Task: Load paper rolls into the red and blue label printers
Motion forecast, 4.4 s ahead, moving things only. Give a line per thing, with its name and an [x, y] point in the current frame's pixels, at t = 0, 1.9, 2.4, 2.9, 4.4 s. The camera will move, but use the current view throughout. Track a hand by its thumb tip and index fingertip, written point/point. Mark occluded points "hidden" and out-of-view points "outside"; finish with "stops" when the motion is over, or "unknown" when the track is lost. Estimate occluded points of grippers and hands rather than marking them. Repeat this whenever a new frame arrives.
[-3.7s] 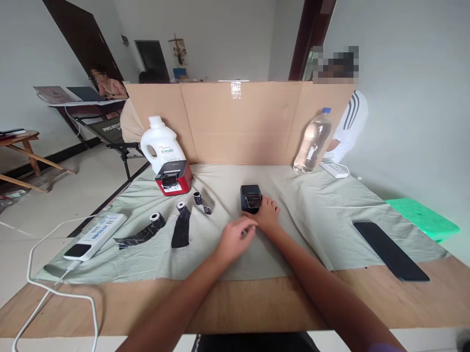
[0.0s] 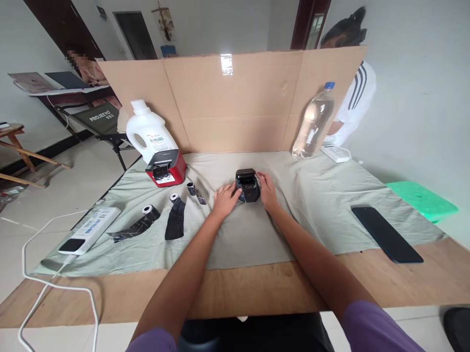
small black paper roll: [248, 186] hidden [185, 188] [186, 182] [247, 184]
left hand: [240, 189]/[238, 183] [242, 189]/[238, 182] [243, 189]/[237, 181] [241, 189]/[237, 182] [240, 193]/[246, 186]
right hand: [262, 176]/[256, 173] [160, 190]/[157, 190] [182, 181]/[170, 181] [187, 177]/[185, 176] [249, 173]/[246, 172]

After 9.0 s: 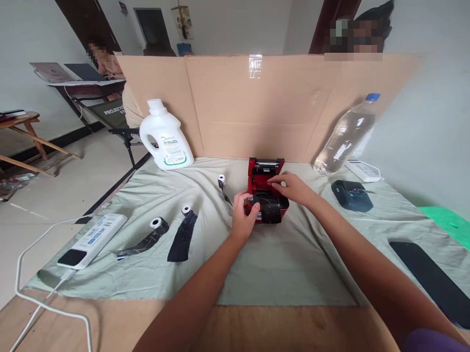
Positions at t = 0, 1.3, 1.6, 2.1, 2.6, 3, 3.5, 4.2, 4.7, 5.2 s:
red label printer: [266, 194] [262, 182] [261, 188] [267, 199] [270, 194] [270, 193] [269, 193] [268, 193] stops
black paper roll with white core: [267, 202] [220, 189] [219, 187] [264, 178] [326, 189] [325, 191] [297, 199] [331, 184] [244, 201] [271, 191]
left hand: [256, 203]/[253, 197] [260, 207]/[255, 198] [259, 206]/[254, 195] [256, 204]/[253, 195] [254, 205]/[252, 195] [254, 205]/[253, 195] [254, 205]/[253, 195] [253, 205]/[252, 195] [226, 177]/[246, 172] [231, 184]/[236, 180]
right hand: [273, 186]/[267, 186] [208, 179]/[212, 177] [222, 181]/[219, 176] [269, 174]/[270, 168] [318, 174]/[315, 168] [319, 177]/[315, 169] [301, 196]/[296, 192] [331, 168]/[326, 162] [242, 202]/[235, 196] [270, 183]/[267, 177]

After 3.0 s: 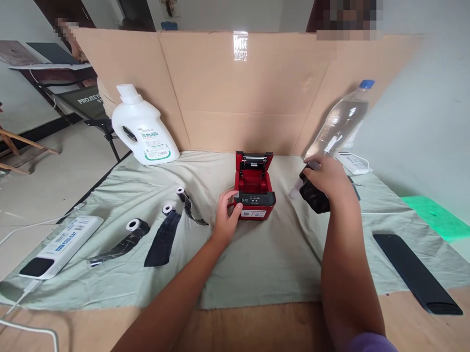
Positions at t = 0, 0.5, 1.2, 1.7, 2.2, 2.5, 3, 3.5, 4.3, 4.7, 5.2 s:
black paper roll with white core: [311, 188] [284, 195] [316, 182] [218, 204] [254, 189] [251, 187] [217, 206] [254, 187] [245, 195] [256, 194] [252, 196]
left hand: [239, 203]/[238, 192] [239, 203]/[238, 192] [237, 203]/[237, 192] [201, 176]/[226, 169] [212, 181]/[219, 177] [216, 185]/[223, 180] [204, 178]/[224, 180] [225, 184]/[230, 183] [246, 203]/[246, 191] [252, 217]/[253, 201] [247, 213]/[257, 208]
right hand: [306, 172]/[303, 164] [289, 191]/[284, 187] [317, 163]/[313, 157] [221, 202]/[213, 196] [254, 179]/[252, 173] [253, 185]/[248, 177] [218, 207]/[209, 202] [257, 187]/[253, 180] [249, 187]/[243, 182] [256, 182]/[250, 182] [268, 156]/[265, 159]

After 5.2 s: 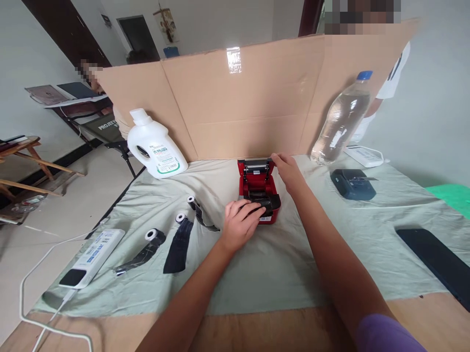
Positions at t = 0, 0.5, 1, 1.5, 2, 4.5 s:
red label printer: [258, 193] [259, 197] [259, 197] [259, 197] [258, 197] [170, 178]
left hand: [255, 216]/[265, 211] [255, 215]/[265, 211] [255, 218]/[265, 214] [252, 210]/[246, 192] [246, 209]/[240, 193] [149, 172]/[152, 167]

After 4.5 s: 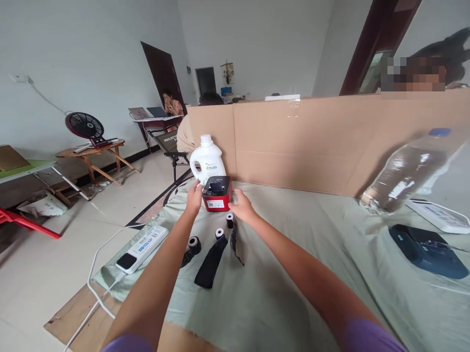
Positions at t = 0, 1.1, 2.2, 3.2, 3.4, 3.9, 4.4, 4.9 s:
dark blue label printer: [427, 250] [379, 239] [303, 238] [301, 235] stops
left hand: [204, 186]/[205, 182] [340, 338]/[339, 302] [282, 232]/[282, 230] [284, 232]/[283, 231] [284, 232]/[282, 230] [283, 230]/[282, 230] [285, 230]/[282, 231] [282, 225]/[286, 223]
right hand: [235, 208]/[236, 194] [362, 246]/[412, 226] [291, 249]/[308, 224] stops

